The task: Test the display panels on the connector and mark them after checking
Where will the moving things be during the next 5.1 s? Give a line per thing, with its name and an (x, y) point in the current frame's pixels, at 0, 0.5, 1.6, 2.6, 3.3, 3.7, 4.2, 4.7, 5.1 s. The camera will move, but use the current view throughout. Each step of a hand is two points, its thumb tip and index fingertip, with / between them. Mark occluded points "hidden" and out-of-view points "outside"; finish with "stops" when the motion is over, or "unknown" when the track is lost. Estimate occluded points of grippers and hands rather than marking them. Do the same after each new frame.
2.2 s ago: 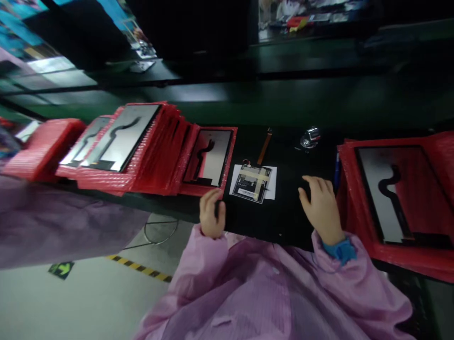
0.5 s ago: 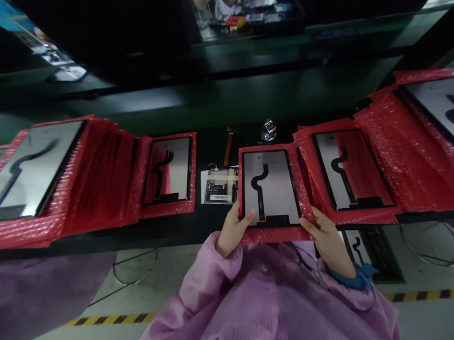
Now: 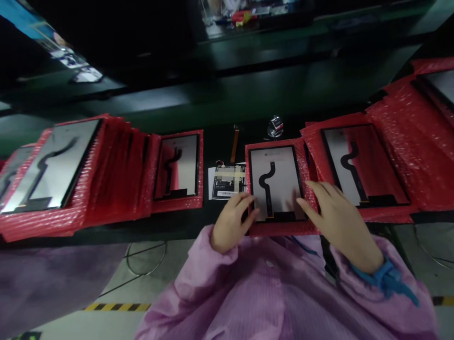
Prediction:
orange ribbon connector cable: (235, 144) (235, 140) (233, 150) hidden hidden hidden hidden (241, 162) (241, 162)
left hand: (255, 205)/(258, 195) (235, 157)/(231, 139) (237, 146)/(244, 153) (249, 165)/(249, 173) (254, 171)/(253, 177) (255, 171)/(253, 178) (258, 176)/(253, 182) (226, 177)/(231, 177) (239, 197)/(244, 187)
right hand: (297, 197)/(303, 186) (262, 187)/(266, 163) (260, 190)/(265, 163) (267, 167)/(268, 183) (256, 172)/(261, 178) (254, 174)/(261, 180) (252, 182)/(263, 182) (263, 172)/(260, 159) (266, 169)/(263, 157)

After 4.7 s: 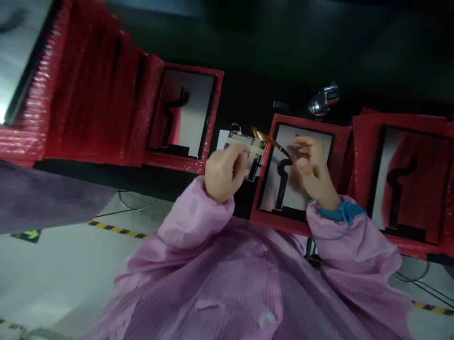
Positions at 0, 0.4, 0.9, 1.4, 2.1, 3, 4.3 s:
display panel with black flex cable: (295, 173) (295, 173) (295, 173) (297, 174) (250, 163) (278, 136) hidden
left hand: (246, 153)/(251, 153) (248, 178)/(257, 166) (249, 176)/(256, 166) (269, 197)/(274, 182) unknown
right hand: (295, 162)/(294, 141) (300, 158)/(299, 140) (304, 155)/(304, 140) (310, 199)/(325, 186) (254, 203)/(268, 166) (284, 193)/(322, 150) (270, 181)/(266, 157)

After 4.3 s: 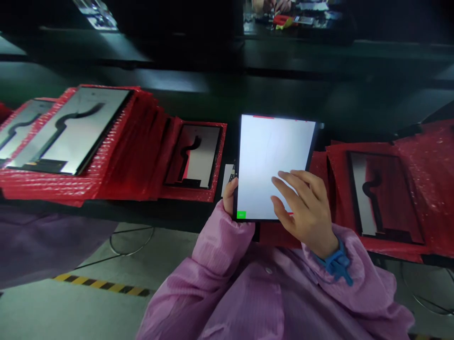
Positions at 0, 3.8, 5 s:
display panel with black flex cable: hidden (275, 171) (313, 196)
right hand: (271, 197)/(266, 180) (315, 143)/(320, 138) (308, 141)/(316, 136)

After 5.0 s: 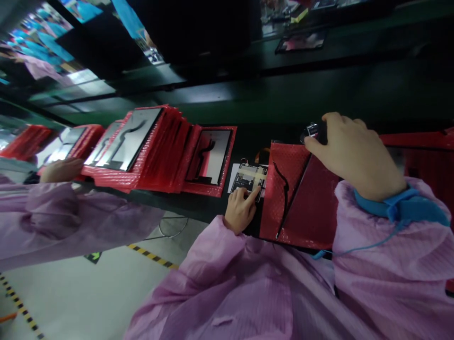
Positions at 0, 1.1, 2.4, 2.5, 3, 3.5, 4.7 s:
display panel with black flex cable: (312, 196) (307, 191) (297, 194) (297, 194) (296, 195) (306, 193) (208, 160)
red bubble-wrap sleeve: (294, 195) (294, 195) (294, 195) (294, 195) (297, 197) (307, 194) (208, 162)
orange ribbon connector cable: (261, 154) (261, 154) (262, 165) (262, 166) (262, 148) stops
left hand: (251, 200)/(259, 188) (265, 211)/(270, 190) (266, 178)/(268, 181) (266, 177)/(268, 181) (287, 221)/(278, 191) (287, 224)/(254, 186) (194, 179)/(190, 170)
right hand: (304, 138)/(317, 132) (336, 156)/(340, 134) (270, 182)/(274, 187) (269, 182)/(275, 187) (315, 152)/(313, 148) (338, 137)/(334, 140) (307, 143)/(315, 122)

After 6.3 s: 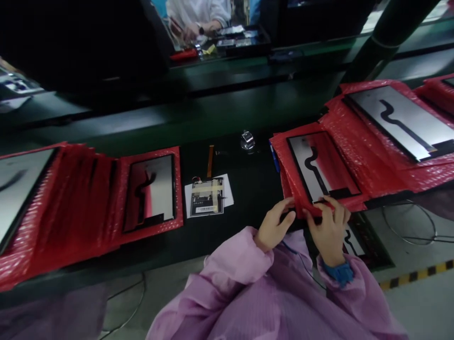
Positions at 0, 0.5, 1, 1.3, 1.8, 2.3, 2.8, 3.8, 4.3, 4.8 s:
display panel with black flex cable: (322, 167) (314, 177) (269, 194) (263, 196) (259, 197) (255, 190) stops
red bubble-wrap sleeve: (320, 170) (312, 178) (268, 197) (262, 198) (260, 199) (256, 193) stops
blue marker pen: (275, 159) (275, 159) (275, 159) (275, 159) (275, 159) (275, 159) (275, 159) (280, 145) (270, 206) (330, 209)
blue pen cap: hidden hidden hidden hidden hidden hidden hidden hidden (257, 221) (239, 248)
left hand: (295, 212)/(297, 199) (297, 195)/(301, 194) (258, 214)/(257, 212) (236, 208)/(249, 208) (240, 208)/(251, 209) (243, 225)/(238, 211) (215, 180)/(214, 174) (237, 193)/(240, 188) (258, 223)/(269, 220) (237, 250)/(245, 255)
right hand: (307, 210)/(312, 205) (298, 218)/(290, 218) (295, 217)/(296, 205) (288, 216)/(286, 201) (280, 215)/(281, 201) (275, 210)/(278, 198) (244, 198)/(244, 171) (279, 153)/(277, 159) (258, 217)/(249, 221) (313, 200)/(303, 197)

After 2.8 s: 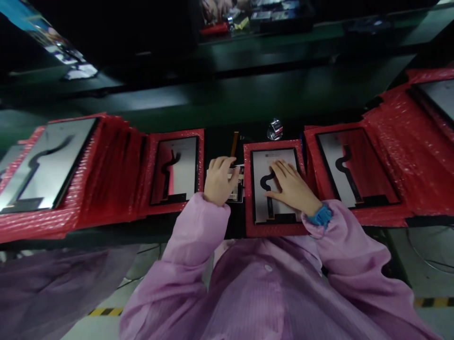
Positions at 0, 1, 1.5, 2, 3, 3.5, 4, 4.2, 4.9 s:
blue marker pen: (304, 149) (315, 140) (297, 205) (375, 223) (303, 217) (424, 201) (417, 201) (424, 202) (297, 216)
blue pen cap: hidden hidden (281, 220) (258, 242) (269, 238) (267, 238) (266, 238) (265, 237) (261, 234)
left hand: (238, 168)/(238, 162) (259, 186)/(262, 180) (283, 221)/(292, 219) (256, 243)/(262, 248) (266, 236)/(269, 228) (265, 237)/(271, 227) (265, 236)/(268, 228) (265, 236)/(269, 229) (262, 239)/(264, 232)
right hand: (264, 191)/(268, 163) (312, 148)/(308, 155) (284, 215)/(273, 217) (352, 208)/(337, 202) (279, 208)/(284, 220) (392, 185)/(394, 196) (379, 186)/(385, 199) (391, 185)/(393, 200) (281, 210)/(278, 224)

